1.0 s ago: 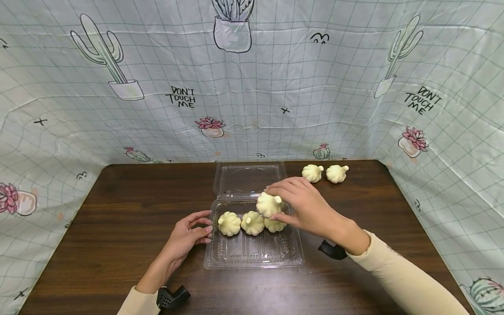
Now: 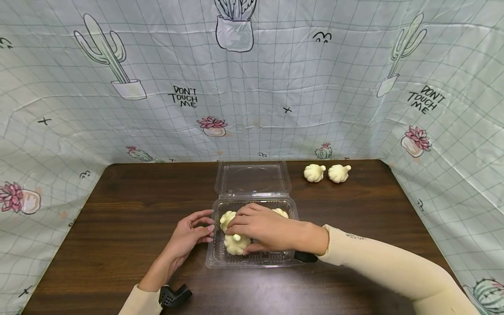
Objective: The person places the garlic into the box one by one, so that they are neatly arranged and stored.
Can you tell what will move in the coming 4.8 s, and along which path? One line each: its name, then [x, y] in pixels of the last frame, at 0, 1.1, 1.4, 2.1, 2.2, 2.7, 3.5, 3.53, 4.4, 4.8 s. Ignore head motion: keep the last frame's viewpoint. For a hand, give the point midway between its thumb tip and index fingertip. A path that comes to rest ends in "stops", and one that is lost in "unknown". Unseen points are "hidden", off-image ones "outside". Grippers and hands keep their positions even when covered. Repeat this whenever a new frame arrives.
white garlic bulb: [236, 243] [231, 251] stops
right hand: [238, 242] [233, 249] [233, 250] [232, 249] [232, 248] [241, 238] [293, 194] [295, 192] [331, 177] [340, 175]

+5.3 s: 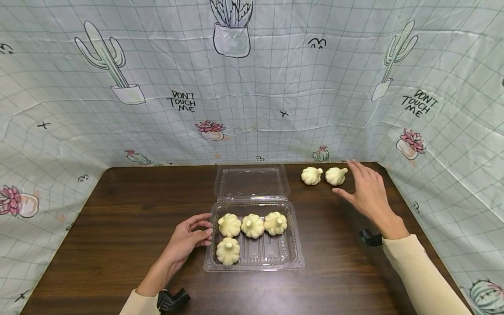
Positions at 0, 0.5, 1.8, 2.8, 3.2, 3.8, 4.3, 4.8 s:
white garlic bulb: [335, 176] [335, 176] [334, 176] [341, 179] [339, 179] [320, 186] [296, 200] [277, 214]
right hand: [342, 176] [342, 176] [333, 175] [341, 179] [338, 178] [321, 187] [296, 201] [278, 215]

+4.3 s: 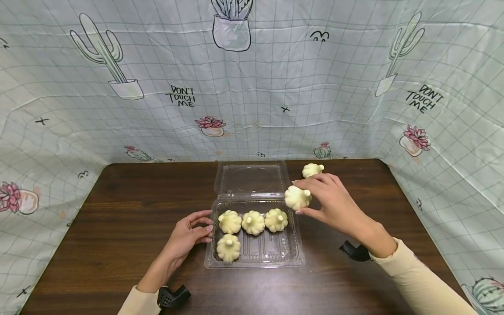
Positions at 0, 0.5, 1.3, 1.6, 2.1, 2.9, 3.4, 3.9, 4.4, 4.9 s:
white garlic bulb: [297, 198] [277, 212] [264, 233] [260, 239] [258, 243] [255, 246] [255, 249] stops
right hand: [297, 199] [279, 213] [264, 233] [261, 238] [258, 245] [256, 246] stops

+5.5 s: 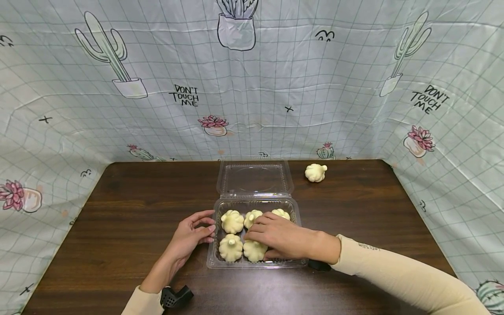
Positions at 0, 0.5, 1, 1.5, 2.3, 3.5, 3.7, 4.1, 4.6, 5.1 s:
right hand: [256, 247] [258, 247] [258, 247] [257, 247] [261, 247] [278, 219] [289, 203] [311, 184] [325, 174] [326, 173]

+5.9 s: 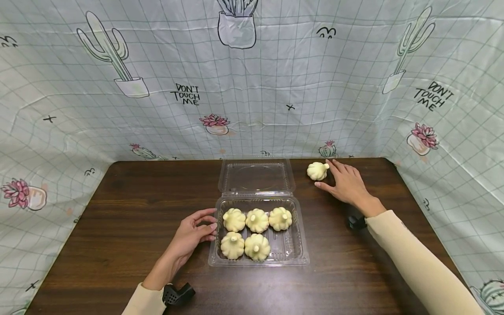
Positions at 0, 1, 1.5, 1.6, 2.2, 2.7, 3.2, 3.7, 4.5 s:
white garlic bulb: [317, 171] [315, 172] [316, 175] [317, 175] [313, 183] [305, 194] [291, 216] [286, 232] [284, 242]
right hand: [323, 171] [314, 170] [315, 172] [315, 172] [312, 182] [303, 194] [292, 215] [285, 232] [283, 242]

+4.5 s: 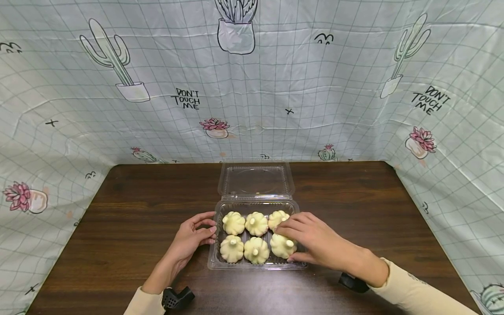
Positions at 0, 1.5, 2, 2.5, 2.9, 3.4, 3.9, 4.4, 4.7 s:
right hand: [282, 245] [279, 245] [279, 245] [280, 246] [283, 245] [283, 246] [285, 245] [290, 239] [297, 232]

